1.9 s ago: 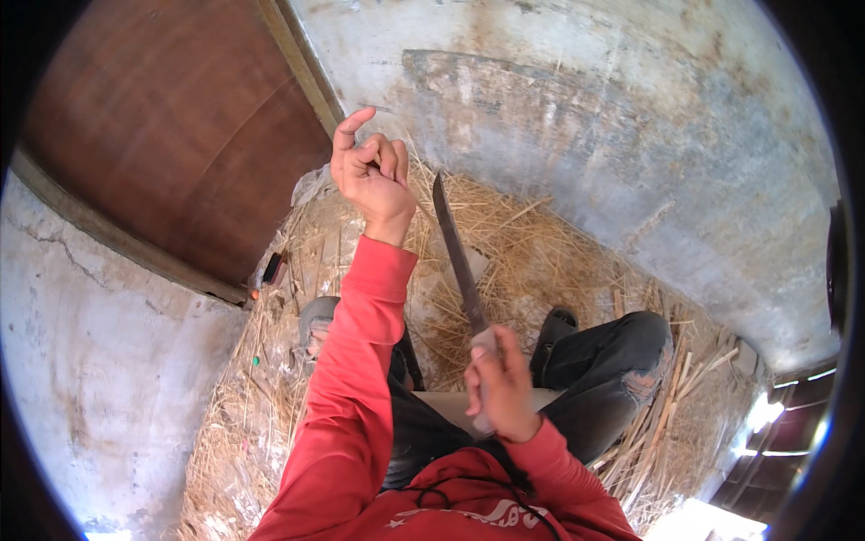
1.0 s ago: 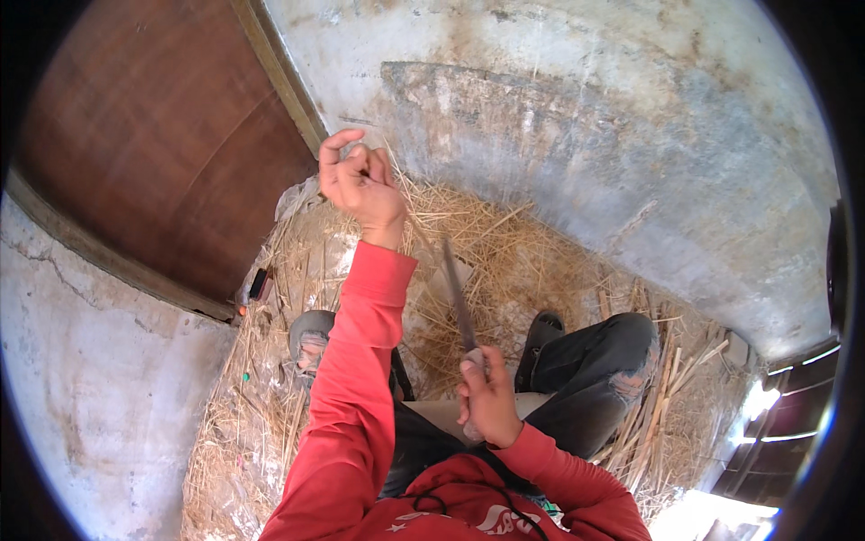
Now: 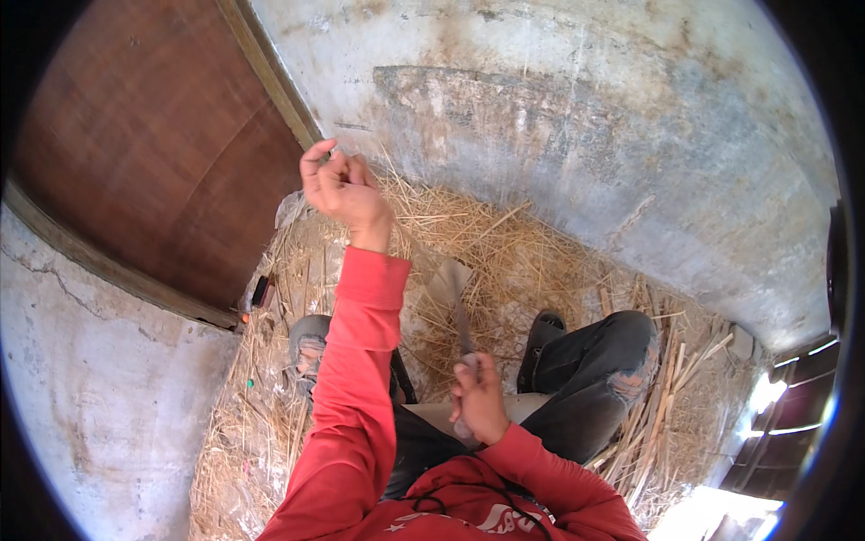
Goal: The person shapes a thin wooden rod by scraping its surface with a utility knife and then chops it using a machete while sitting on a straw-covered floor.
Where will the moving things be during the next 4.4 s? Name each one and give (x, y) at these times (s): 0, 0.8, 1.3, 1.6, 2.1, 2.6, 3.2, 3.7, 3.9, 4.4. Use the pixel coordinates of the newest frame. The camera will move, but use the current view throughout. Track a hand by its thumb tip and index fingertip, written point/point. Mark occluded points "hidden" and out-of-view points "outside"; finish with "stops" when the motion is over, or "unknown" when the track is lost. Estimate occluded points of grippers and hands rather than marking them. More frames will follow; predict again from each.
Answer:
machete with a long dark blade: (464, 331) (447, 296) (446, 300) (575, 236) (542, 257) (487, 280) (452, 313) (475, 322) (520, 251) (570, 227)
thin wooden rod: (408, 235) (402, 220) (403, 229) (401, 228) (401, 236) (413, 241) (385, 240) (391, 239) (390, 221) (421, 242)
left hand: (333, 154)/(333, 143) (352, 128)/(372, 152) (330, 145)/(348, 181) (320, 146)/(337, 178) (311, 150)/(336, 178) (329, 142)/(354, 164) (286, 164)/(312, 182) (303, 157)/(326, 172) (325, 145)/(347, 174) (355, 195)/(365, 223)
right hand: (466, 368)/(469, 358) (460, 360)/(460, 341) (480, 359)/(483, 338) (500, 352)/(508, 317) (477, 355)/(491, 327) (473, 358)/(483, 333) (452, 359)/(459, 344) (465, 359)/(468, 352) (509, 335)/(516, 309) (544, 334)/(554, 301)

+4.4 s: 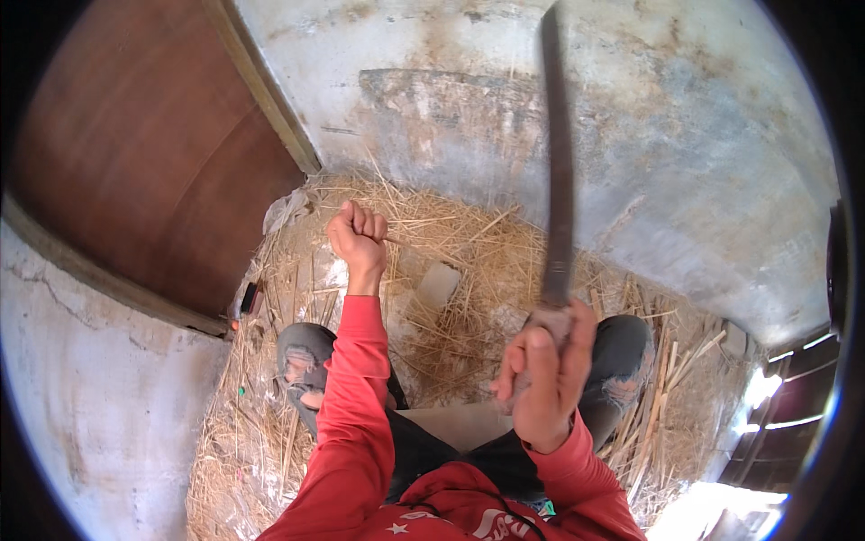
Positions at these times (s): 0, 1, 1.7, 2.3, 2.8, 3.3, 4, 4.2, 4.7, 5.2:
machete with a long dark blade: (560, 230) (441, 324) (580, 290) (625, 403) (603, 425) stops
thin wooden rod: (408, 246) (381, 237) (341, 252) (336, 273) (286, 342) (321, 282) (351, 270) (362, 268) (391, 263) (375, 272)
left hand: (341, 199)/(352, 228) (320, 141)/(331, 177) (252, 171)/(273, 200) (276, 236)/(288, 243) (173, 411)/(231, 408) (317, 447)/(302, 399) (354, 419)/(347, 369) (362, 415)/(354, 364) (377, 405)/(374, 358) (371, 403)/(368, 359)
right hand: (534, 340)/(543, 306) (455, 369)/(457, 352) (574, 367)/(584, 344) (611, 428)/(626, 419) (546, 415)/(548, 409) (538, 419)/(541, 414) (547, 435)/(550, 429) (547, 436)/(551, 429) (548, 443)/(552, 437) (552, 446)/(557, 438)

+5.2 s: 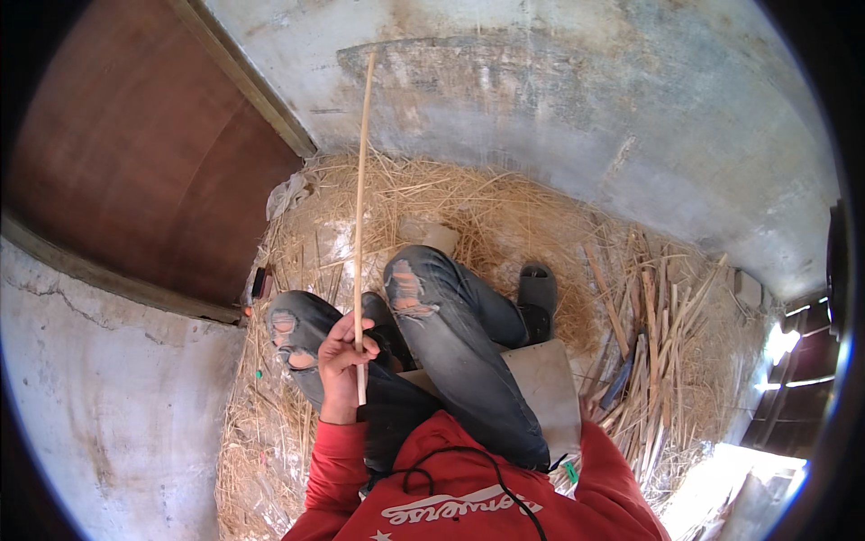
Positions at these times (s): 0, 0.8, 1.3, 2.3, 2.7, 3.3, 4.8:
thin wooden rod: (358, 227) (362, 241) (350, 213) (378, 201) (352, 205) (333, 229) (374, 186)
green utility knife: (570, 471) (570, 471) (570, 471) (570, 471) hidden hidden (367, 203)
left hand: (363, 357)/(358, 314) (359, 355)/(357, 310) (348, 327)/(345, 282) (364, 291)/(364, 254) (347, 310)/(344, 262) (337, 329)/(335, 283) (367, 234)/(385, 229)
right hand: (568, 408)/(574, 400) (559, 438)/(568, 430) (568, 405)/(577, 394) (566, 398)/(575, 380) (557, 441)/(567, 427) (556, 461)/(562, 465) (387, 222)/(411, 213)

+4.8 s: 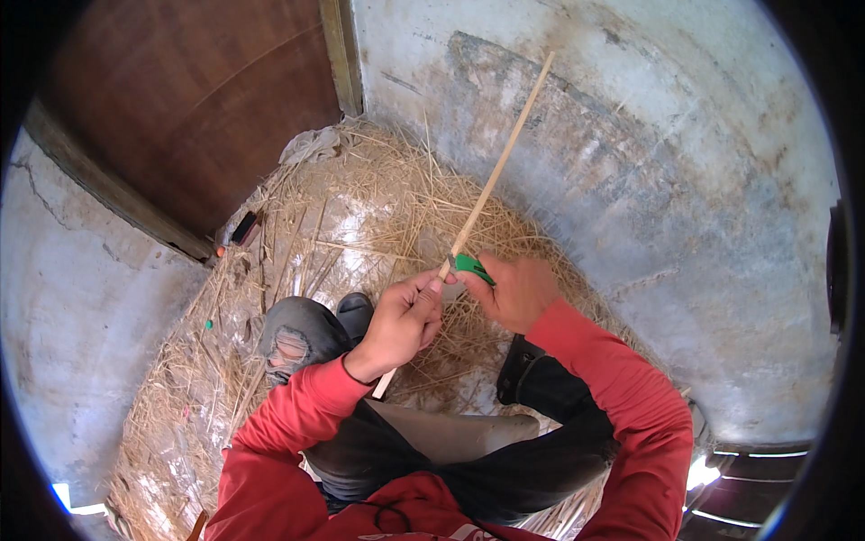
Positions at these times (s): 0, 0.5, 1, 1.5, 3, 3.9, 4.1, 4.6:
thin wooden rod: (466, 230) (469, 218) (475, 224) (558, 300) (475, 231) (487, 255) (496, 255) (528, 363)
green utility knife: (476, 269) (627, 182) (479, 282) hidden (509, 317) (515, 334) (503, 343) (724, 195)
left hand: (438, 284)/(455, 282) (415, 307)/(441, 302) (435, 299)/(455, 290) (435, 371)/(459, 368) (425, 327)/(453, 312) (434, 360)/(457, 330) (446, 356)/(464, 325) (438, 457)/(464, 432)
right hand: (463, 279)/(485, 274) (614, 192)/(613, 194) (463, 291)/(490, 286) (654, 169)/(650, 174) (489, 319)/(507, 312) (495, 336)/(516, 331) (479, 348)/(501, 343) (650, 209)/(643, 234)

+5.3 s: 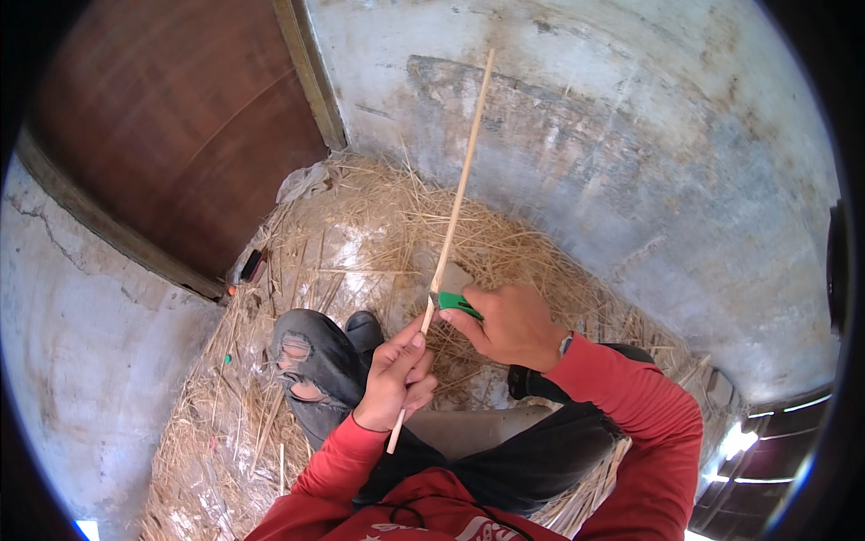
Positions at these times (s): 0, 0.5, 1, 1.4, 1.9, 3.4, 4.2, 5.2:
thin wooden rod: (446, 252) (436, 253) (476, 317) (472, 344) (453, 301) (449, 258) (453, 278) (474, 278)
green utility knife: (461, 306) (584, 217) (478, 379) (670, 294) (592, 315) (523, 202) (646, 164) (553, 197)
left hand: (421, 341)/(438, 317) (396, 378)/(416, 347) (427, 424)/(443, 388) (389, 471)/(409, 442) (390, 446)/(411, 413) (409, 307)/(448, 301) (413, 311)/(446, 308) (468, 416)/(475, 373)
right hand: (461, 301)/(481, 299) (573, 232)/(570, 241) (472, 383)/(493, 375) (667, 301)/(650, 330) (588, 330)/(578, 347) (506, 211)/(519, 226) (637, 171)/(623, 202) (531, 180)/(515, 214)

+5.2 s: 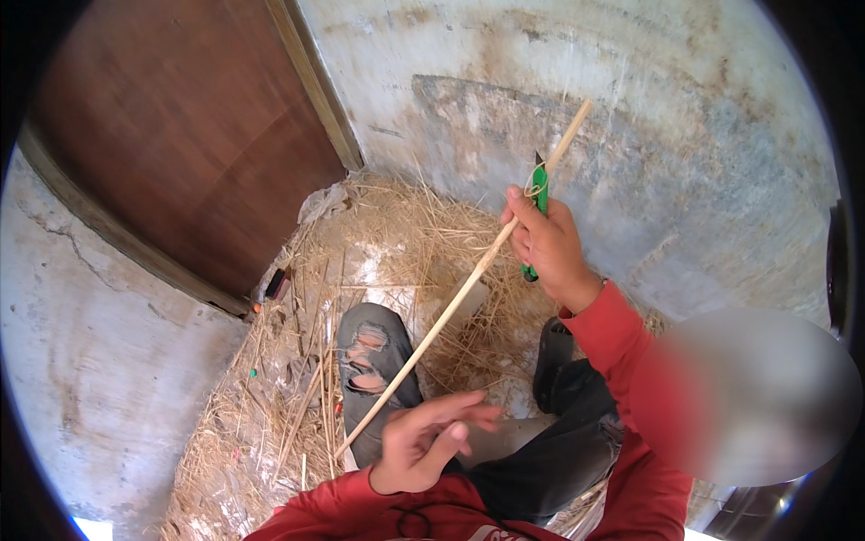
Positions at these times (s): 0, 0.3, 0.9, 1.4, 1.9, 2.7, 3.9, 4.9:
thin wooden rod: (468, 285) (476, 285) (446, 271) (431, 266) (439, 271) (406, 272) (428, 273) (446, 276)
green utility knife: (539, 203) (527, 204) (512, 239) (504, 227) (463, 266) (561, 165) (525, 187) (465, 277)
left hand: (462, 415)/(471, 375) (457, 293)/(471, 278) (459, 260)/(467, 256) (437, 259)/(450, 250) (442, 276)/(447, 260) (405, 280)/(418, 263) (425, 289)/(436, 270) (443, 283)/(449, 262)
right hand: (515, 188)/(504, 222) (503, 198)/(500, 225) (499, 251)/(510, 229) (493, 242)/(506, 235) (458, 271)/(476, 268) (551, 168)/(556, 178) (512, 200)/(523, 200) (459, 286)/(473, 281)

